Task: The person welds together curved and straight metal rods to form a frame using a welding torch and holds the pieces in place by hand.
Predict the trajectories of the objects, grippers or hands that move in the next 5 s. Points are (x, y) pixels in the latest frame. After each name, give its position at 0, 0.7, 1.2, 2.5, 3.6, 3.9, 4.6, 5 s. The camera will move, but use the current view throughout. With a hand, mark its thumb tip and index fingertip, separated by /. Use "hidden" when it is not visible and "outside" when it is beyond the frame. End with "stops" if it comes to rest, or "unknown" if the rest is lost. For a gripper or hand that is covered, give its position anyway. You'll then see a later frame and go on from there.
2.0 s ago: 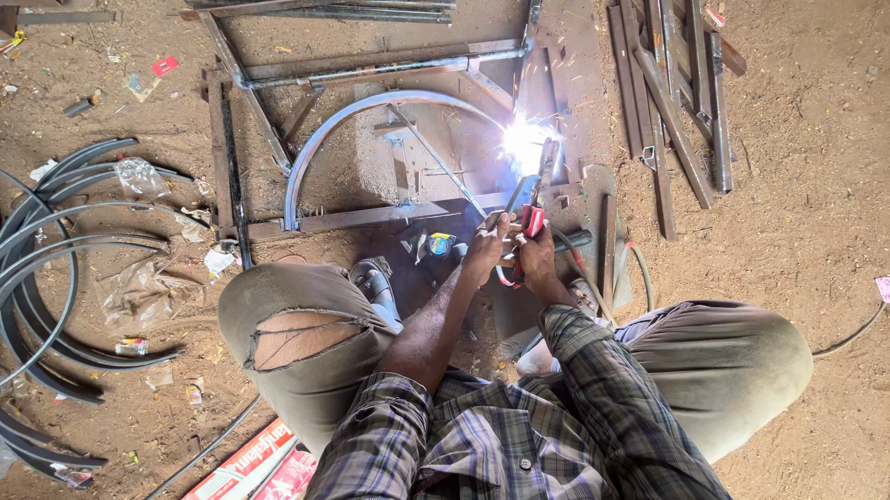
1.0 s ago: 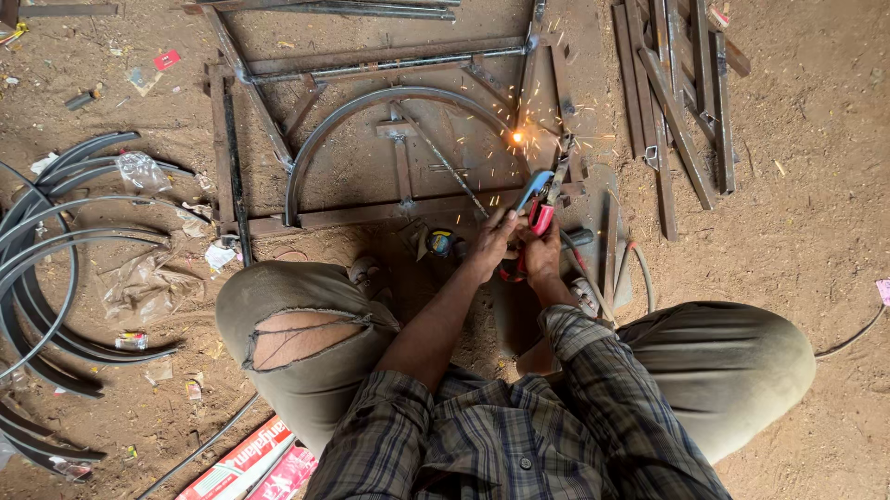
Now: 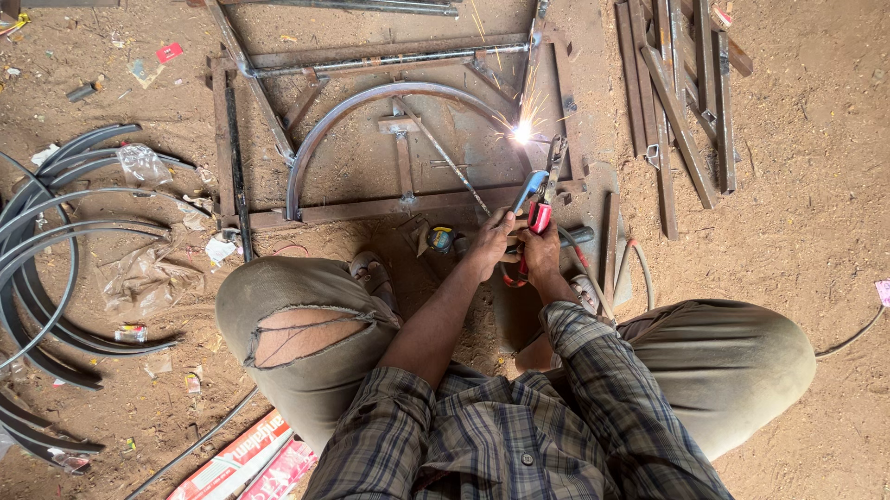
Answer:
red-handled welding electrode holder: (545, 203) (546, 205) (539, 203) (537, 210) stops
left hand: (511, 213)/(519, 212) (515, 213)/(522, 211) (503, 215)/(515, 218) (505, 221)/(515, 222) (504, 220)/(513, 224) (505, 219)/(514, 222) (499, 228)/(508, 231) (498, 224)/(509, 227)

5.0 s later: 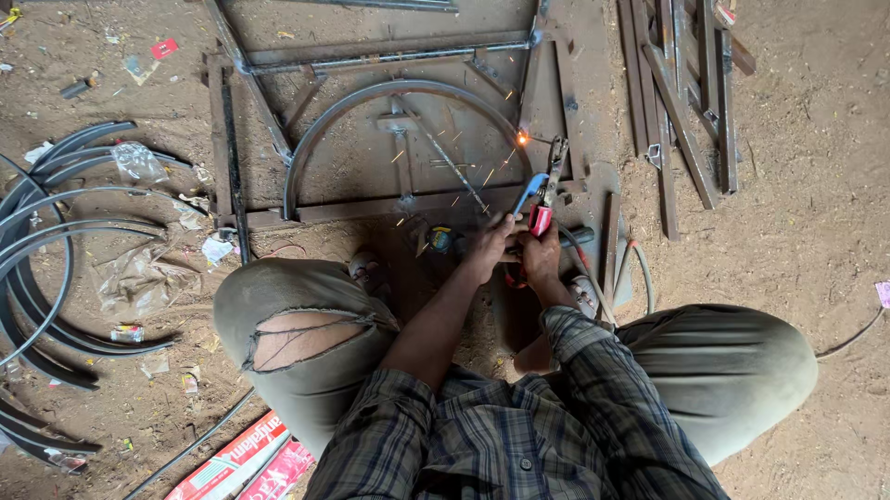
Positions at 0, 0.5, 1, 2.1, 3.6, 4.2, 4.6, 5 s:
red-handled welding electrode holder: (545, 206) (545, 206) (541, 209) (540, 204) (509, 182) (354, 203) (337, 197) (337, 199)
left hand: (509, 215)/(520, 217) (511, 214)/(520, 215) (510, 218)/(516, 219) (506, 215)/(514, 214) (480, 197)/(489, 201) (369, 199)/(362, 198) (351, 197)/(345, 198) (359, 203)/(342, 207)
right hand: (524, 233)/(534, 219) (523, 236)/(531, 218) (525, 239)/(532, 222) (522, 232)/(533, 215) (494, 212)/(510, 191) (383, 213)/(377, 186) (362, 207)/(354, 188) (363, 211)/(354, 193)

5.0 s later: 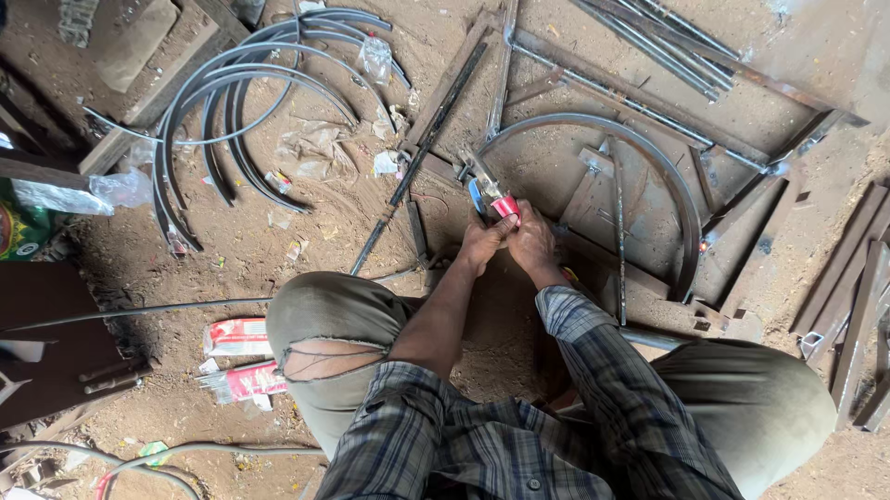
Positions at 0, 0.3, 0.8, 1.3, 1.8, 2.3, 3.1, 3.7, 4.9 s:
left hand: (515, 217)/(494, 204) (512, 218)/(490, 207) (507, 221)/(488, 208) (511, 231)/(496, 212) (519, 225)/(493, 213) (514, 233)/(501, 222) (512, 228)/(489, 213) (488, 238)/(501, 218) (508, 231)/(485, 217)
right hand: (511, 225)/(516, 205) (509, 221)/(515, 206) (508, 223)/(512, 209) (507, 227)/(515, 216) (517, 224)/(518, 213) (511, 221)/(530, 217) (510, 225)/(515, 216) (491, 246)/(493, 230) (505, 230)/(511, 215)

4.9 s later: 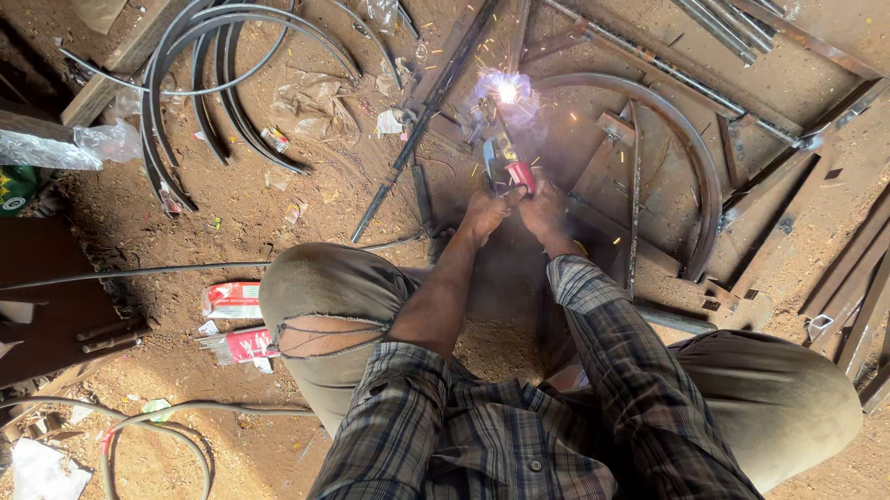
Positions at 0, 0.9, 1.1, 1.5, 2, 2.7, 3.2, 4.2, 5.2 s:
red-handled welding electrode holder: (515, 164) (514, 167) (514, 167) (512, 167) (513, 165) (515, 169) (512, 165) (517, 165) outside
left hand: (525, 190)/(501, 174) (521, 191)/(502, 177) (521, 191)/(504, 170) (520, 192)/(504, 181) (520, 190)/(500, 171) (520, 190)/(505, 171) (522, 190)/(497, 170) (523, 192)/(512, 184) (860, 227)/(834, 141)
right hand: (521, 188)/(528, 171) (519, 190)/(524, 183) (520, 189)/(526, 180) (517, 188)/(534, 185) (517, 186)/(528, 186) (521, 190)/(530, 181) (515, 190)/(523, 174) (520, 191)/(528, 175) (863, 214)/outside

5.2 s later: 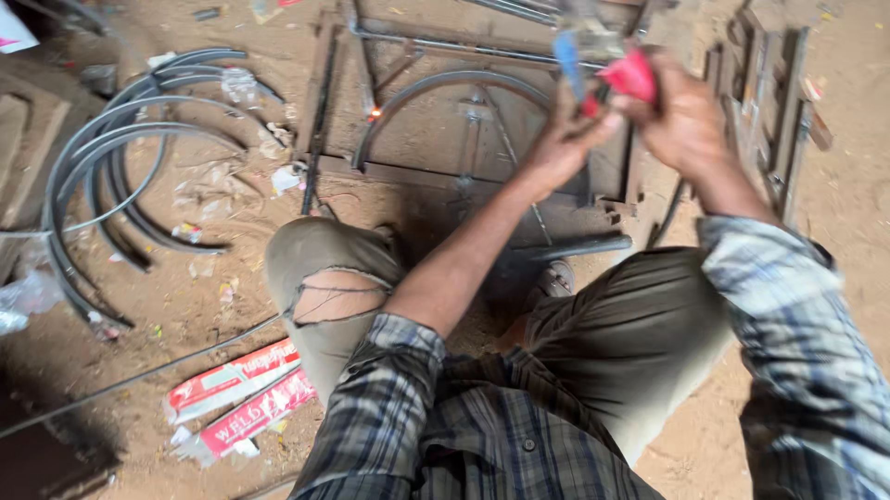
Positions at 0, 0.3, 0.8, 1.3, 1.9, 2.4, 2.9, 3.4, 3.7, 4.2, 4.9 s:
red-handled welding electrode holder: (622, 67) (731, 137) (716, 229) (720, 238) (629, 185) stops
welded metal frame with arch and crossbar: (480, 67) (480, 67) (480, 67) (524, 137) (509, 156) (502, 158) (508, 156) (512, 153) (512, 150) (504, 148) (502, 144)
thin steel pry rod: (512, 156) (512, 156) (512, 156) (512, 156) (528, 205) (498, 183) (480, 156) (477, 149) (480, 158) (483, 152) (506, 147)
left hand: (611, 123)/(573, 70) (568, 207)/(574, 177) (491, 163)/(476, 149) (473, 146)/(454, 156) (463, 158)/(461, 160) (466, 159)/(467, 160) (466, 161)/(463, 158) (471, 156)/(466, 159) (476, 153)/(469, 159) (464, 151)/(460, 155) (456, 150)/(453, 148)
right hand: (615, 112)/(640, 63) (723, 182)/(754, 164) (703, 289)/(730, 276) (717, 324)/(736, 319) (547, 299)/(565, 289) (548, 290)/(557, 285) (498, 272)/(501, 270) (481, 270)/(485, 270) (481, 279)/(482, 282) (481, 275)/(483, 273) (500, 266)/(500, 267)

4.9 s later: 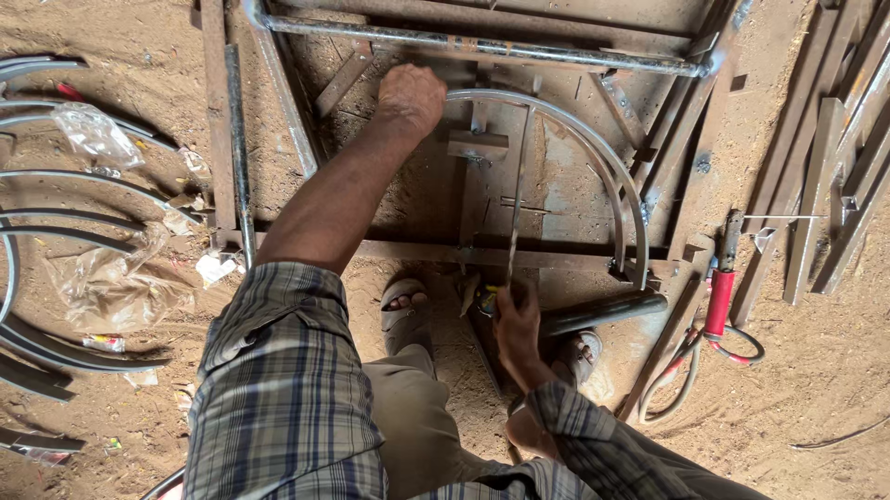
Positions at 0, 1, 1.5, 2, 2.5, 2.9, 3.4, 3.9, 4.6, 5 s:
welded metal frame with arch and crossbar: (483, 79) (463, 78) (470, 85) (473, 81) outside hidden outside hidden outside outside
thin steel pry rod: (519, 187) (509, 156) (520, 183) (500, 170) (443, 254) stops
left hand: (418, 106)/(413, 101) (419, 109)/(419, 111) (417, 112)/(416, 93) (463, 80)/(474, 39) outside unknown
right hand: (503, 292)/(502, 288) (507, 259)/(502, 272) (506, 261)/(497, 267) (496, 226)/(506, 224) (534, 164)/(543, 144) unknown

